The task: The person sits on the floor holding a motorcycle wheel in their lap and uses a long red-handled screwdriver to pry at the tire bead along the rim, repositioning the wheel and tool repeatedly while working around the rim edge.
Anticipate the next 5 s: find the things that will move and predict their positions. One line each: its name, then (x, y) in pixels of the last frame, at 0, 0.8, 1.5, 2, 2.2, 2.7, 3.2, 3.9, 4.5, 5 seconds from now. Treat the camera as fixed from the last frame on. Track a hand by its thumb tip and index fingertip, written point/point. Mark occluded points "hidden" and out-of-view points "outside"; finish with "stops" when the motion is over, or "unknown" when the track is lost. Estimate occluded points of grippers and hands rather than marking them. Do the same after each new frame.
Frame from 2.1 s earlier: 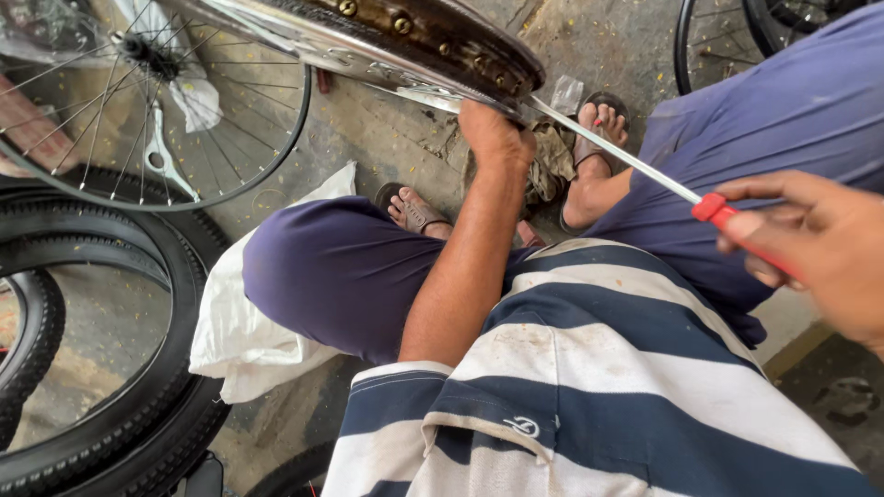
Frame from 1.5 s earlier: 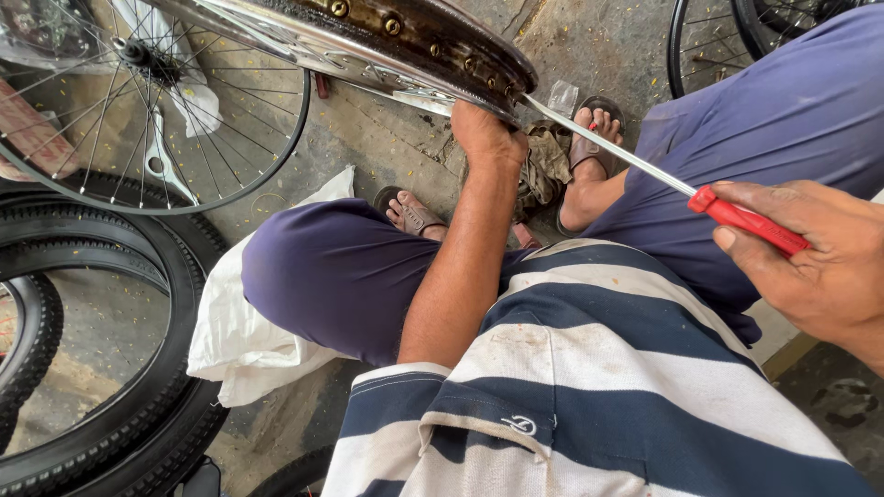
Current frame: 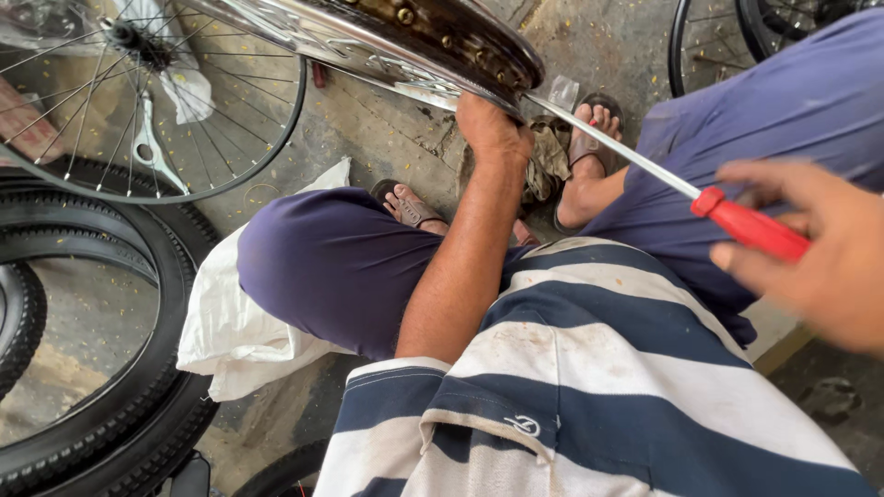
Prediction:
chrome spoked motorcycle wheel: (398, 44) (405, 44) (412, 42) (386, 33) (391, 32) (385, 30) (422, 50) (444, 45) (422, 14) (375, 24)
long red-handled screwdriver: (668, 178) (661, 178) (679, 162) (665, 158) (671, 168) (662, 162) (709, 160) (685, 135) (696, 82) (684, 13)
left hand: (482, 68)/(487, 67) (490, 70)/(496, 63) (490, 61)/(498, 57) (483, 62)/(494, 58) (485, 65)/(492, 56) (484, 59)/(492, 56) (463, 63)/(479, 52) (403, 44)/(414, 38) (531, 18)/(466, 34) (487, 14)/(434, 30)
right hand: (725, 210)/(714, 174) (731, 216)/(726, 183) (751, 207)/(733, 176) (723, 191)/(728, 154) (756, 226)/(726, 186) (730, 215)/(719, 189) (796, 233)/(793, 179) (752, 192)/(750, 146) (823, 120)/(807, 88) (879, 47)/(825, 12)

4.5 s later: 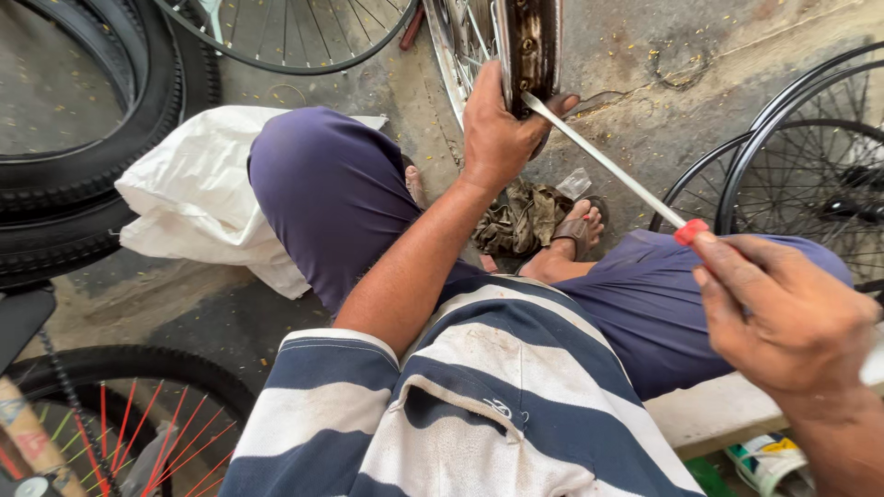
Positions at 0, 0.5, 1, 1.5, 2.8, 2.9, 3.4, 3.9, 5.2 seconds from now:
chrome spoked motorcycle wheel: (508, 50) (474, 32) (454, 22) (435, 9) (428, 32) (427, 31) (424, 27) (427, 40) (504, 50)
long red-handled screwdriver: (652, 203) (666, 157) (706, 139) (683, 171) (635, 181) (629, 192) (616, 180) (617, 174) (666, 226)
left hand: (575, 103)/(527, 85) (552, 79)/(510, 65) (526, 68)/(491, 53) (513, 72)/(472, 61) (501, 82)/(465, 74) (499, 81)/(468, 74) (497, 75)/(468, 68) (498, 75)/(460, 70) (573, 88)/(534, 62)
right hand: (707, 269)/(708, 241) (752, 240)/(737, 200) (799, 187)/(810, 189) (761, 217)/(773, 234) (689, 182)/(700, 203) (675, 213)/(688, 234) (661, 219)/(681, 226) (671, 195)/(686, 182) (673, 315)/(702, 292)

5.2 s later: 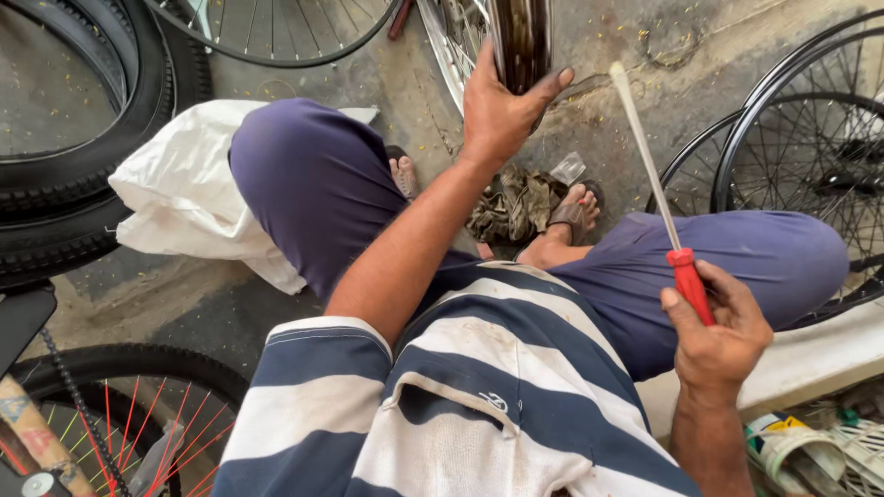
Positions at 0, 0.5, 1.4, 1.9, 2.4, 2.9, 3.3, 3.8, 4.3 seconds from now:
chrome spoked motorcycle wheel: (500, 41) (477, 7) (452, 10) (445, 8) (451, 27) (454, 25) (457, 30) (454, 22) (453, 35)
long red-handled screwdriver: (663, 207) (615, 157) (590, 172) (574, 179) (581, 195) (585, 192) (589, 196) (592, 194) (584, 203)
left hand: (568, 76)/(530, 52) (559, 53)/(522, 35) (538, 53)/(493, 23) (534, 63)/(461, 13) (531, 74)/(456, 22) (533, 75)/(458, 21) (534, 77)/(460, 23) (534, 78)/(456, 22) (533, 87)/(460, 32)
right hand: (671, 293)/(699, 270) (663, 245)/(687, 209) (621, 246)/(643, 202) (619, 262)/(619, 217) (619, 262)/(626, 233) (623, 256)/(628, 224) (634, 264)/(629, 234) (642, 252)/(649, 225) (623, 277)/(634, 232)

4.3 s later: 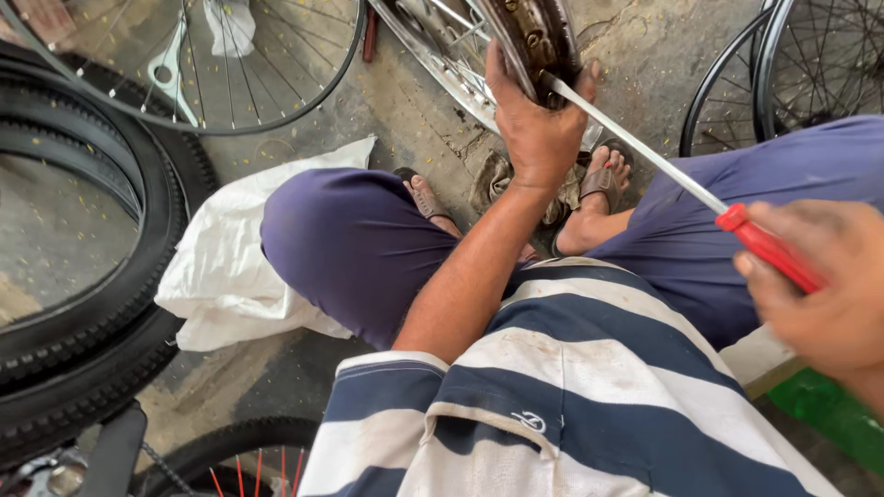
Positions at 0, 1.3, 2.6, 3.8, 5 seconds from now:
chrome spoked motorcycle wheel: (490, 44) outside (505, 6) (506, 10) outside
long red-handled screwdriver: (685, 182) (746, 153) (680, 178) (673, 170) (655, 188)
left hand: (594, 73)/(497, 39) (582, 46)/(479, 2) (601, 63)/(575, 46) (609, 61)/(577, 52) (597, 66)/(566, 45)
right hand: (758, 253)/(760, 201) (774, 243)/(802, 209) (731, 243)/(724, 218) (724, 240)/(726, 218) (713, 242)/(711, 207)

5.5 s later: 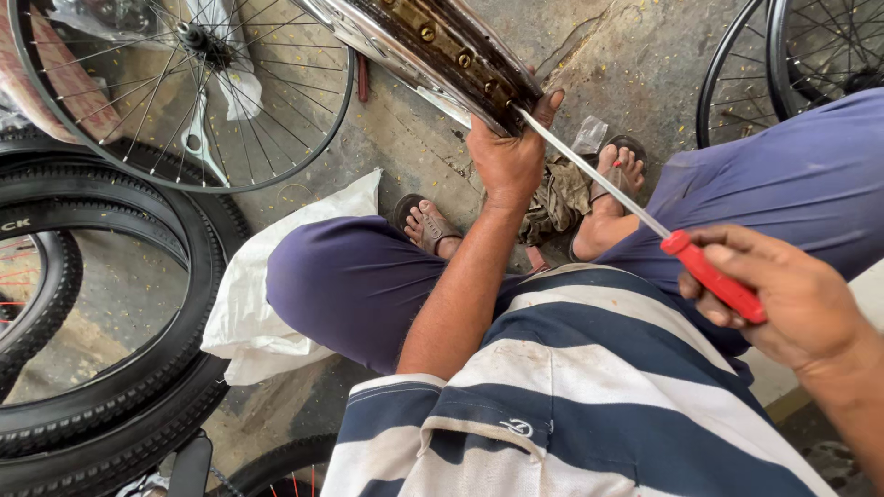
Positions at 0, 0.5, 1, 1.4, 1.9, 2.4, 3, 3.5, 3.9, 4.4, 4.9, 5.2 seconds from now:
chrome spoked motorcycle wheel: (435, 58) (432, 52) (442, 66) (455, 71) (459, 67) (456, 70) (463, 75) (462, 74) (456, 77) (452, 65) (457, 62) (461, 61)
long red-handled screwdriver: (639, 214) (644, 198) (636, 203) (639, 204) (652, 199) (648, 200) (650, 206) (650, 194) (652, 210) (710, 183) (681, 174) (681, 169)
left hand: (555, 93)/(526, 77) (558, 92)/(527, 92) (559, 94)/(529, 93) (559, 94)/(539, 91) (564, 95)/(546, 81) (561, 94)/(547, 80) (560, 101)/(548, 89) (563, 101)/(544, 89) (563, 110)/(546, 96) (526, 96)/(486, 64) (436, 71)/(426, 36) (430, 63)/(430, 33)
right hand: (698, 270)/(690, 240) (716, 257)/(729, 223) (705, 262)/(699, 233) (709, 269)/(699, 240) (715, 280)/(729, 228) (722, 266)/(719, 236) (704, 262)/(705, 226) (717, 239)/(702, 220) (709, 271)/(707, 239) (754, 276)/(761, 229) (716, 248)/(722, 203) (718, 241)/(722, 197)

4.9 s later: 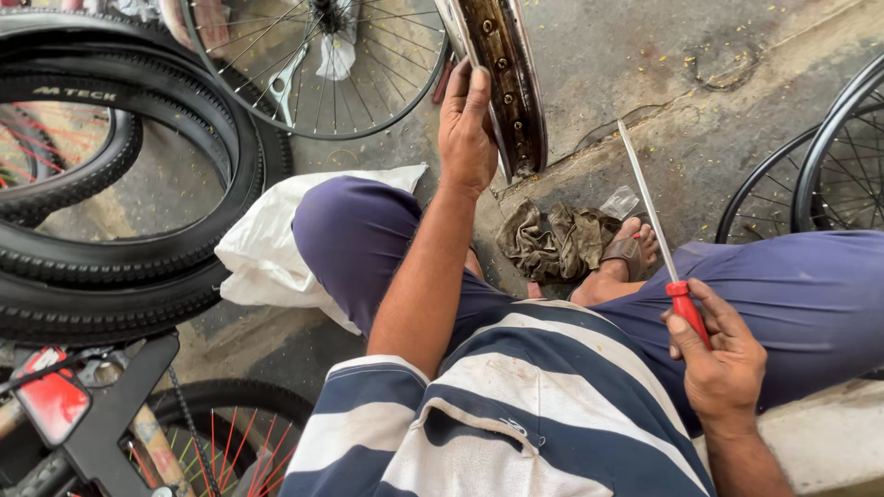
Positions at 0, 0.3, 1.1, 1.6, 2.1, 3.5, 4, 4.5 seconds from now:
chrome spoked motorcycle wheel: (500, 80) (504, 81) (499, 73) (489, 80) (489, 86) (490, 94) (507, 98) (507, 93)
long red-handled screwdriver: (663, 246) (665, 242) (698, 228) (681, 176) (737, 144) (731, 177) (637, 254) (653, 238)
left hand: (479, 79)/(483, 52) (477, 72)/(487, 51) (557, 100)/(521, 81) (557, 104)/(538, 85) (555, 107)/(545, 94) (560, 138)/(487, 104) (577, 141)/(564, 133) (598, 137)/(582, 132)
right hand: (674, 322)/(692, 284) (678, 317)/(695, 279) (759, 310)/(781, 279) (789, 240)/(759, 208) (844, 195)/(828, 165) (818, 261)/(838, 204) (689, 334)/(673, 293) (706, 316)/(676, 273)

